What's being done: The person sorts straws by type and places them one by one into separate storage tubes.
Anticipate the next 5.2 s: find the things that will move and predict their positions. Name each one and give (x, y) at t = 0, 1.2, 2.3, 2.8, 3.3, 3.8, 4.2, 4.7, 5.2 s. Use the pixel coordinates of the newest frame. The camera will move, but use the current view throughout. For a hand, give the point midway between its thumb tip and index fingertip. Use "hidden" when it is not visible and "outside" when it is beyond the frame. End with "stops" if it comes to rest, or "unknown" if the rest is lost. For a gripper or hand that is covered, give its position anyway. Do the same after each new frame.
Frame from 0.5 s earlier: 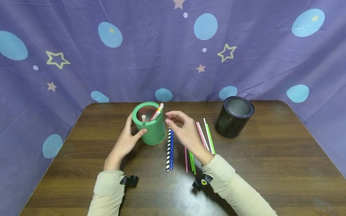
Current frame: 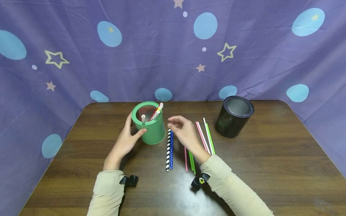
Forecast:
blue straw with white stars: (172, 146) (170, 146) (176, 144) (178, 139) (179, 131) (180, 120) (179, 115) (177, 110) (171, 111)
right hand: (165, 122) (166, 135) (169, 134) (172, 128) (176, 120) (178, 111) (180, 107) (179, 106) (172, 109)

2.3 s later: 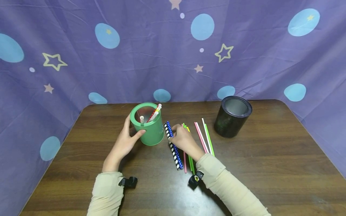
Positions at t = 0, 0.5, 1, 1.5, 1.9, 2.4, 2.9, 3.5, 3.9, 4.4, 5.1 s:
blue straw with white stars: (175, 145) (177, 140) (178, 131) (179, 121) (177, 116) (176, 111) (170, 112) (160, 118) (151, 119) (145, 121) (145, 121)
right hand: (168, 134) (171, 129) (174, 121) (177, 111) (178, 107) (178, 106) (170, 110) (159, 117) (159, 118) (161, 120) (163, 128)

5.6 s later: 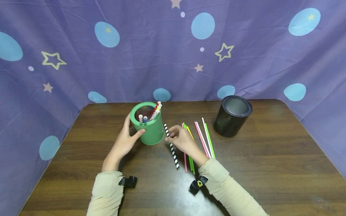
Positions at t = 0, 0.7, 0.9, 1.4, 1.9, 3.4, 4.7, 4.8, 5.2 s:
black and white striped straw: (172, 146) (171, 146) (172, 146) (173, 140) (173, 130) (180, 110) (136, 119) stops
right hand: (164, 136) (165, 141) (165, 140) (168, 135) (169, 126) (176, 111) (160, 120) (162, 118) (176, 111)

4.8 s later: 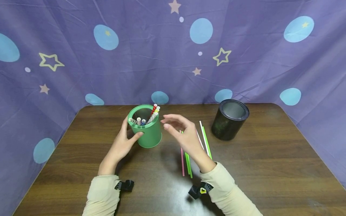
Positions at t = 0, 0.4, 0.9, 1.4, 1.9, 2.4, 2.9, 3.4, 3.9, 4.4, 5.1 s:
thin pink straw: (182, 151) (182, 151) (182, 151) (182, 151) (182, 151) (182, 151) (182, 151) (182, 151) (182, 151) (182, 151) (196, 155)
left hand: (132, 122) (132, 122) (133, 122) (133, 122) (133, 123) (132, 122) (131, 123) (124, 133) (139, 150) (170, 150) (176, 133)
right hand: (160, 121) (174, 114) (201, 102) (227, 99) (246, 100) (248, 108) (241, 115) (237, 115) stops

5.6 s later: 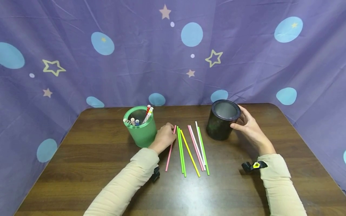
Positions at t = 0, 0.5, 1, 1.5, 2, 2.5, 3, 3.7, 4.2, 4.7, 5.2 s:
thin pink straw: (171, 148) (170, 148) (170, 143) (180, 130) (196, 112) (205, 94) (210, 104) (219, 113) stops
left hand: (170, 131) (169, 132) (172, 125) (178, 113) (192, 98) (196, 85) (202, 96) (213, 109) (210, 106) (199, 116) (187, 126)

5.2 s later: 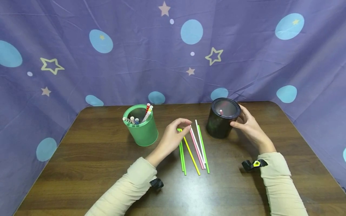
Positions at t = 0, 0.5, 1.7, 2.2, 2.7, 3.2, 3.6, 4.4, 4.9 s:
thin green straw: (181, 148) (181, 148) (173, 146) (173, 142) (179, 129) (186, 109) (192, 100) (211, 105) (216, 109)
left hand: (187, 125) (177, 133) (172, 134) (173, 129) (178, 115) (181, 100) (184, 96) (206, 102) (212, 106)

